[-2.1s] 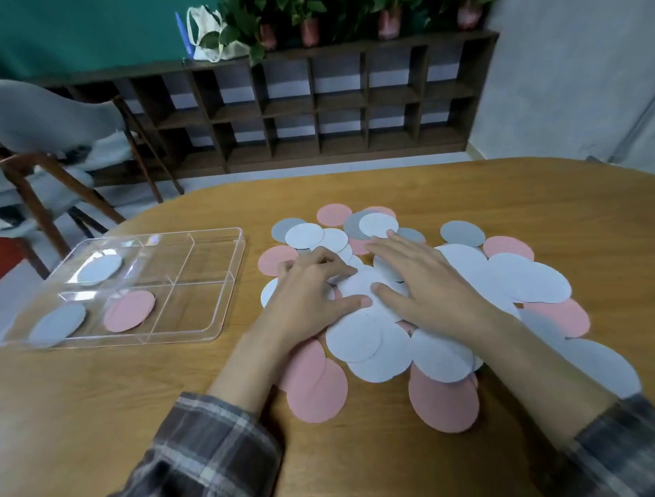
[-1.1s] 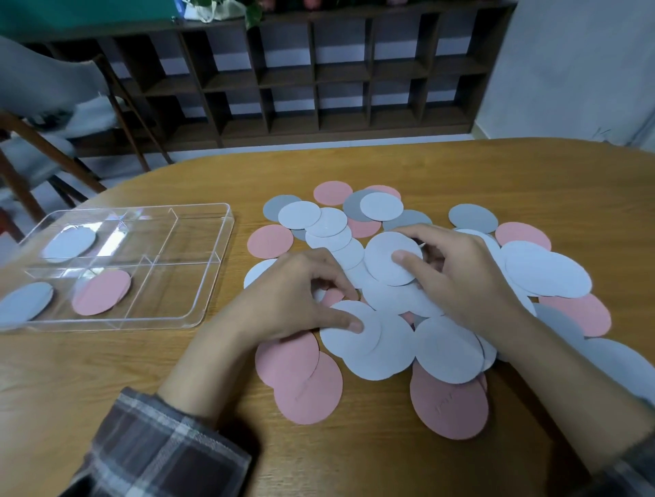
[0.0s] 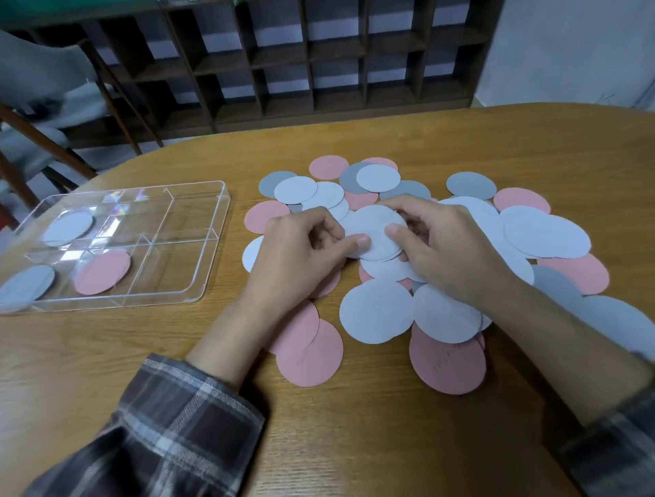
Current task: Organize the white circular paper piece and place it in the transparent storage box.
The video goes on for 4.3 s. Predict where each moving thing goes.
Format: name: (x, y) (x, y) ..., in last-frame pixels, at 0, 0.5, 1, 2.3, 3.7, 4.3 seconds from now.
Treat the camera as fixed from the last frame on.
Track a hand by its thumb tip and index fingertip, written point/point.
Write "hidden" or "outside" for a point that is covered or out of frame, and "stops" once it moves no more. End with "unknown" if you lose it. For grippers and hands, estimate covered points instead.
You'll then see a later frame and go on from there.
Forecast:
stack of white paper circles: (376, 231) (383, 226) (386, 227) (384, 229) (446, 218) (440, 222)
white paper circle: (379, 309) (381, 307) (372, 277) hidden hidden hidden
white paper circle: (446, 313) (446, 313) (446, 313) (446, 313) (446, 313) (437, 297)
left hand: (366, 240)/(340, 247) (386, 319)/(370, 279) (366, 271)/(355, 255) (384, 324)/(377, 284) (423, 233)/(415, 218) (435, 276)/(426, 265)
right hand: (394, 224)/(373, 212) (404, 219)/(385, 208) (404, 220)/(382, 210) (408, 222)/(386, 216) (461, 202)/(442, 183) (456, 203)/(440, 203)

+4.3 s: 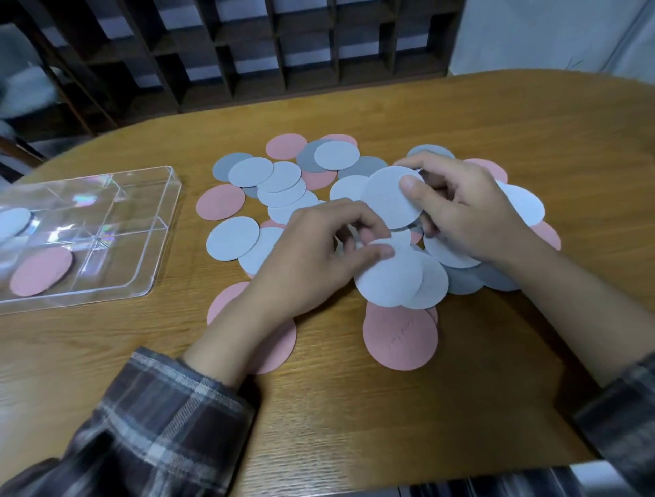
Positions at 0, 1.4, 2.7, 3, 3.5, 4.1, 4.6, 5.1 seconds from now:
stack of white paper circles: (394, 197) (396, 191) (392, 195) (394, 191) (379, 205) (404, 183) (400, 188) (385, 196)
white paper circle: (419, 280) (419, 280) (392, 255) (385, 223) (377, 207) hidden hidden hidden
white paper circle: (396, 239) (396, 239) (396, 239) (396, 239) (396, 239) (395, 237) (394, 227) (380, 212)
left hand: (387, 252)/(377, 242) (384, 229)/(370, 217) (393, 247)/(394, 253) (365, 207)/(367, 216) (352, 201)/(348, 204) (386, 247)/(369, 213) (376, 231)/(378, 231) (355, 211)/(354, 177)
right hand: (407, 176)/(392, 177) (411, 189)/(392, 161) (410, 190)/(386, 171) (416, 184)/(387, 171) (389, 196)/(370, 183) (415, 177)/(406, 174) (412, 182)/(401, 178) (410, 182)/(378, 175)

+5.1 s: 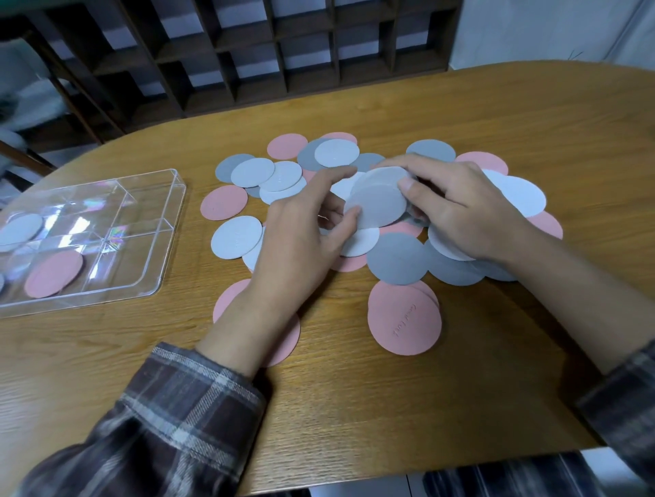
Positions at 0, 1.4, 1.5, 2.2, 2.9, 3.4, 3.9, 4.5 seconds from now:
stack of white paper circles: (384, 192) (390, 188) (389, 188) (370, 202) (396, 183) (390, 191) (389, 192) (372, 200)
white paper circle: (356, 238) (348, 219) (354, 215) (369, 206) hidden hidden hidden hidden
white paper circle: hidden hidden hidden hidden (323, 218) (327, 215) (349, 217) (369, 210)
left hand: (355, 207)/(353, 174) (356, 203)/(360, 210) (353, 199)/(359, 201) (349, 201)/(356, 180) (347, 221)/(337, 200) (331, 219)/(341, 205) (336, 188)/(350, 174) (351, 196)/(348, 180)
right hand: (408, 177)/(377, 171) (405, 181)/(389, 166) (404, 181)/(388, 166) (392, 190)/(369, 160) (409, 180)/(400, 170) (402, 188)/(392, 178) (399, 189)/(389, 182) (405, 184)/(366, 171)

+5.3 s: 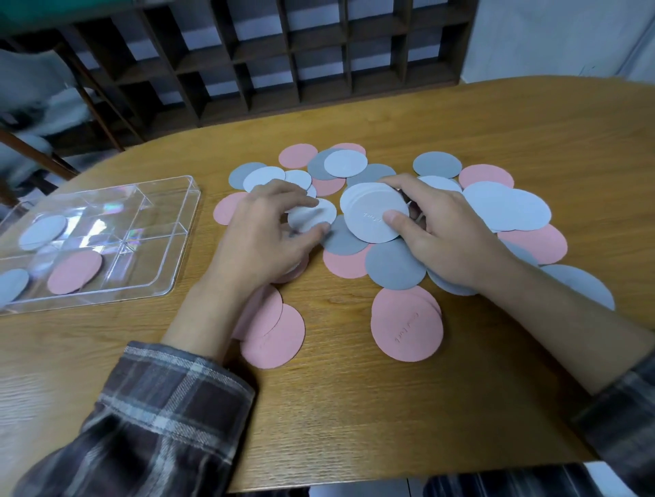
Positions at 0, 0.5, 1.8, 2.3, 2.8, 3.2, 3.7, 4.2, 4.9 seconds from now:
stack of white paper circles: (376, 212) (378, 195) (343, 204) (335, 212) (337, 211) (337, 212) (343, 207) (343, 205) (328, 212)
white paper circle: (312, 215) (300, 218) (331, 215) (336, 215) hidden hidden hidden hidden hidden
white paper circle: hidden hidden hidden hidden (271, 248) (255, 230) (284, 219) (301, 220) (324, 217)
left hand: (324, 223)/(314, 204) (312, 229)/(309, 223) (304, 211)/(302, 214) (307, 211)/(298, 221) (298, 273)/(295, 235) (284, 234)/(281, 241) (289, 200)/(292, 210) (303, 211)/(291, 210) (313, 208)/(311, 184)
right hand: (390, 213)/(374, 189) (393, 196)/(379, 176) (365, 196)/(337, 178) (344, 209)/(337, 169) (350, 208)/(335, 185) (349, 209)/(333, 188) (355, 202)/(339, 172) (358, 200)/(338, 165) (340, 214)/(324, 168)

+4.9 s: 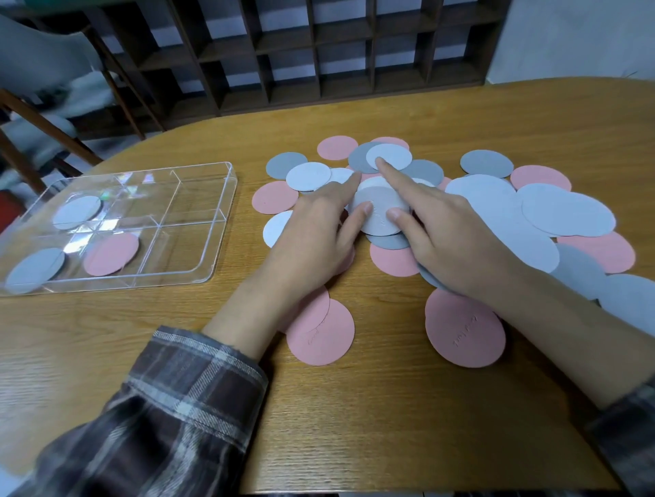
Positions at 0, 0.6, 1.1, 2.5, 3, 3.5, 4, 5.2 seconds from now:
stack of white paper circles: (380, 206) (390, 202) (389, 202) (382, 203) (382, 205) (398, 198) (398, 198) (401, 193)
white paper circle: (283, 230) (296, 222) (314, 210) (381, 214) (383, 210) hidden hidden hidden
white paper circle: (309, 176) (309, 176) (309, 176) (309, 176) (309, 176) (309, 176) (320, 182) (363, 209)
left hand: (366, 200)/(361, 176) (331, 214)/(314, 189) (325, 209)/(329, 202) (372, 198)/(369, 173) (371, 200)/(371, 204) (340, 212)/(329, 186) (335, 206)/(323, 188) (341, 201)/(356, 186)
right hand: (393, 208)/(380, 159) (404, 204)/(398, 186) (403, 204)/(396, 185) (408, 195)/(383, 178) (397, 209)/(387, 169) (412, 200)/(406, 174) (412, 199)/(406, 171) (417, 195)/(401, 156)

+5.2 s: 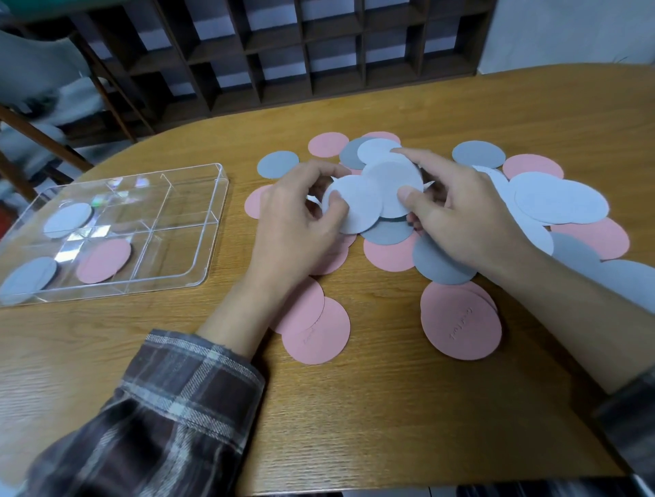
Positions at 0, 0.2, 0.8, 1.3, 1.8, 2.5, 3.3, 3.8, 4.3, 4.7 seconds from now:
stack of white paper circles: (392, 187) (385, 193) (373, 201) (375, 202) (353, 214) (102, 222) (111, 199) (116, 204) stops
white paper circle: (353, 204) (369, 205) hidden hidden hidden hidden hidden hidden hidden hidden
left hand: (332, 197)/(347, 182) (345, 197)/(342, 187) (349, 196)/(355, 170) (351, 208)/(356, 184) (327, 221)/(323, 204) (70, 234)/(67, 224) (72, 190)/(88, 199) (84, 181)/(89, 183) (249, 169)/(253, 162) (356, 201)/(339, 172)
right hand: (409, 188)/(391, 149) (406, 191)/(382, 154) (381, 203)/(388, 150) (396, 202)/(388, 179) (377, 214)/(364, 189) (117, 210)/(116, 194) (116, 181)/(131, 178) (127, 174)/(131, 173) (288, 173)/(279, 162) (380, 196)/(372, 177)

